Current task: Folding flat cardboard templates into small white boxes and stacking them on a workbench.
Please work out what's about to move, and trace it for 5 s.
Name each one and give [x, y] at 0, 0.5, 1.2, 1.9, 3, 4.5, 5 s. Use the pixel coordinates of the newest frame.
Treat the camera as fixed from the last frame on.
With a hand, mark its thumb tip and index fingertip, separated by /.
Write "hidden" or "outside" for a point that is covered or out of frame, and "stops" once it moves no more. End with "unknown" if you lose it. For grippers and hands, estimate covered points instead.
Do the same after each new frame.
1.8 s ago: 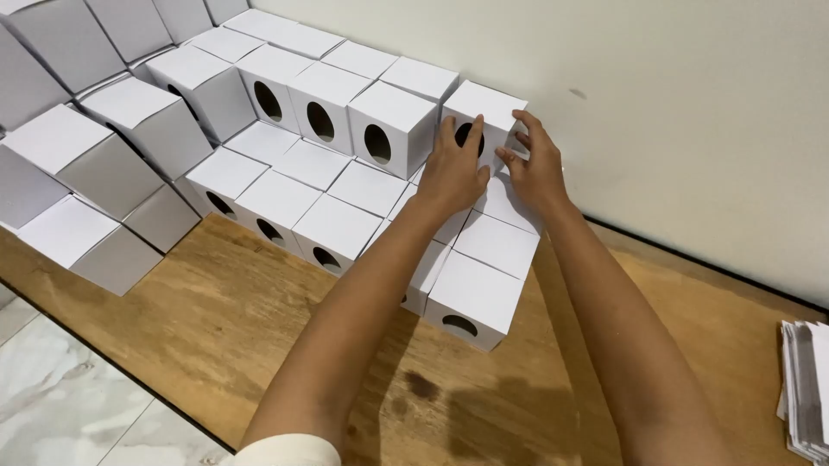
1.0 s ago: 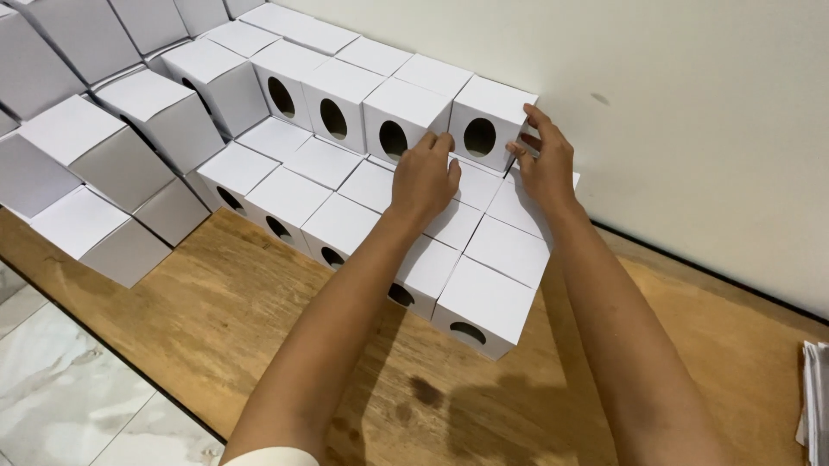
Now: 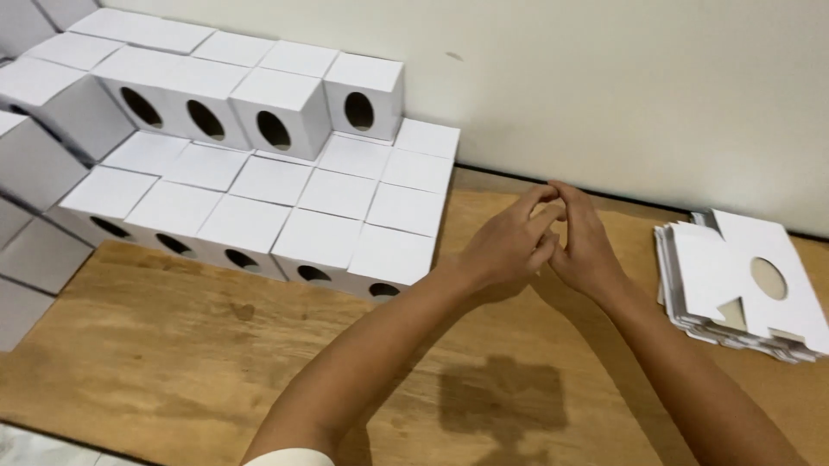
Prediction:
white cardboard box template: [749, 278] [749, 278] [761, 250] [686, 198] [568, 262] [560, 247] [584, 235]
left hand: [551, 236]/[561, 220] [669, 300]/[682, 283] [677, 296]/[681, 272] [605, 189]/[561, 164] [527, 231]/[537, 238] [538, 244]/[527, 229] [577, 279]/[571, 257]
right hand: [547, 233]/[550, 182] [666, 301]/[675, 261] [705, 274]/[697, 258] [767, 242]/[758, 231] [609, 280]/[627, 258] [600, 285]/[618, 252] [618, 283]/[634, 265]

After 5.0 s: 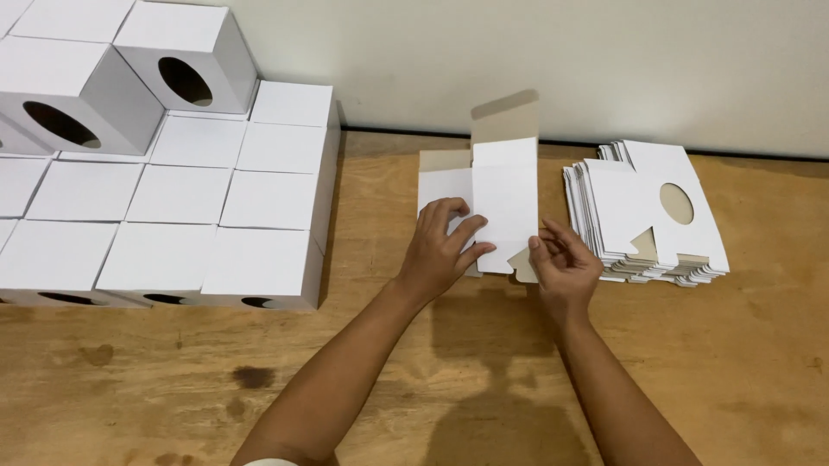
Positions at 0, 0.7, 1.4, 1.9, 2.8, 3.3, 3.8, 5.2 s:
white cardboard box template: [486, 201] [472, 194] [504, 169] [489, 193] [501, 199] [494, 201] [495, 201] [520, 184]
left hand: [490, 244]/[482, 221] [474, 228]/[485, 246] [466, 215]/[473, 241] [487, 235]/[486, 272] [493, 245]/[491, 268] [483, 231]/[474, 281] [476, 232]/[478, 281] [408, 192]/[478, 211]
right hand: [533, 241]/[547, 219] [511, 248]/[506, 251] [503, 250]/[479, 269] [520, 237]/[505, 270] [515, 237]/[503, 293] [543, 238]/[510, 292] [537, 236]/[507, 287] [551, 230]/[552, 225]

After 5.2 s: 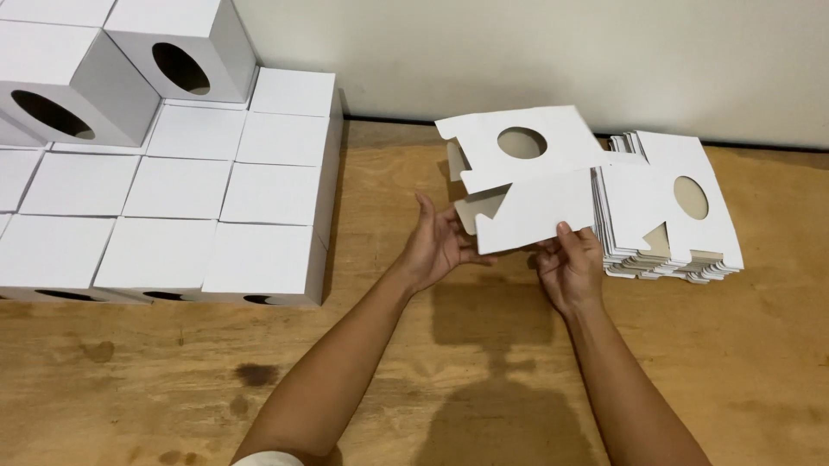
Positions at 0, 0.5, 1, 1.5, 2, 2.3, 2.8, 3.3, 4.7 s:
white cardboard box template: [528, 176] [519, 167] [529, 180] [532, 183] [517, 198] [520, 200] [521, 191] [505, 195] [470, 177]
left hand: [414, 185]/[486, 205] [478, 221]/[485, 244] [486, 220]/[485, 245] [499, 232]/[487, 271] [499, 232]/[495, 274] [508, 245]/[498, 285] [500, 238]/[496, 276] [510, 241]/[493, 275] [457, 203]/[447, 180]
right hand: [559, 224]/[560, 219] [523, 238]/[533, 237] [535, 232]/[511, 265] [523, 240]/[499, 272] [508, 235]/[488, 279] [520, 242]/[493, 287] [527, 231]/[494, 276] [534, 232]/[500, 274] [580, 221]/[618, 204]

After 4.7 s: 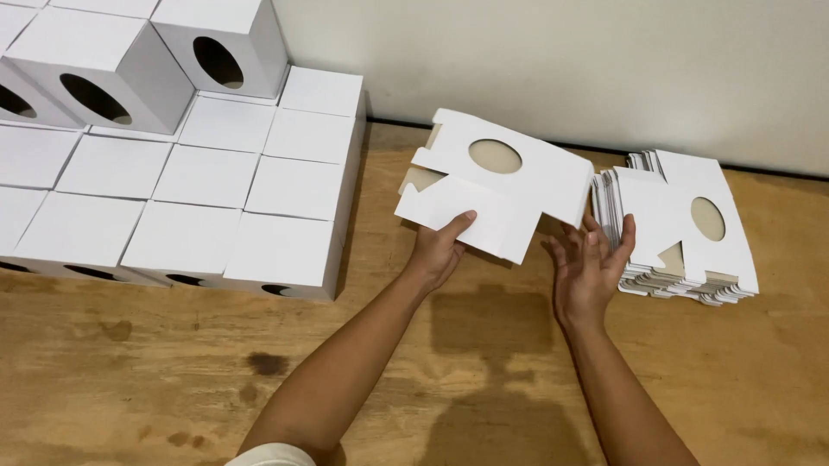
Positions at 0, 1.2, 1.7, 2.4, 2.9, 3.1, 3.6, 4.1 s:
white cardboard box template: [490, 184] [486, 243] [490, 245] [544, 225] [542, 234] [551, 251] [555, 260] [547, 236]
left hand: [475, 209]/[466, 186] [453, 196]/[501, 194] [467, 211]/[511, 211] [453, 222]/[489, 194] [508, 290]/[477, 203] [504, 300]/[481, 203] [505, 294]/[485, 213] [499, 257]/[504, 208]
right hand: [597, 234]/[635, 220] [508, 267]/[526, 238] [491, 273]/[542, 216] [545, 262]/[598, 232] [540, 274]/[605, 237] [545, 268]/[576, 257] [540, 254]/[569, 236] [530, 249]/[556, 226]

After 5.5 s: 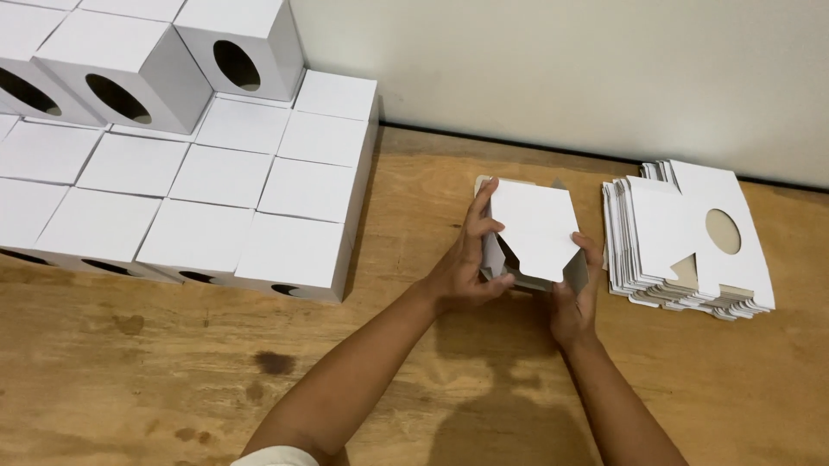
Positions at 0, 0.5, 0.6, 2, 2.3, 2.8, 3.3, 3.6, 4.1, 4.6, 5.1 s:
white cardboard box template: [534, 236] [536, 238] [538, 238] [550, 228] [551, 231] [552, 236] [556, 238] [557, 237] [554, 239] [541, 229] [502, 201]
left hand: [518, 279]/[504, 233] [518, 308]/[512, 233] [524, 313]/[513, 231] [491, 250]/[497, 214] [499, 237]/[481, 216] [528, 265]/[528, 270] [534, 264]/[537, 277] [523, 258]/[518, 285] [529, 255]/[527, 285] [526, 255]/[529, 255] [509, 246]/[510, 233]
right hand: [563, 282]/[576, 240] [599, 265]/[585, 236] [604, 264]/[587, 237] [572, 276]/[617, 250] [595, 263]/[623, 239] [574, 263]/[610, 237] [568, 289]/[607, 266] [571, 286]/[616, 259] [547, 272]/[611, 229] [529, 279]/[607, 221] [517, 280]/[562, 233]

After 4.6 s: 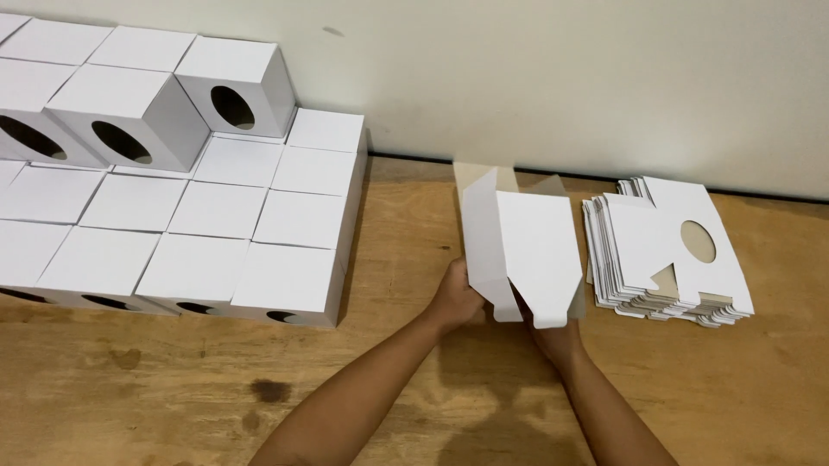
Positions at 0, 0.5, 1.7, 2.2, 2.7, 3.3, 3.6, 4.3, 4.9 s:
white cardboard box template: [522, 249] [484, 224] [503, 227] [499, 228] [513, 236] [517, 239] [516, 234] [521, 247] [524, 255]
left hand: [510, 274]/[513, 274] [494, 267]/[493, 254] [508, 279]/[485, 274] [502, 271]/[479, 273] [519, 285]/[492, 294] [523, 296]/[501, 294] [519, 294]/[495, 298] [503, 276]/[481, 231] [492, 263]/[486, 241]
right hand: [516, 297]/[582, 238] [504, 299]/[543, 251] [575, 281]/[577, 252] [544, 280]/[564, 263] [535, 260]/[520, 289] [538, 263]/[534, 268] [551, 268]/[535, 269] [551, 266]/[546, 255] [536, 283]/[526, 275]

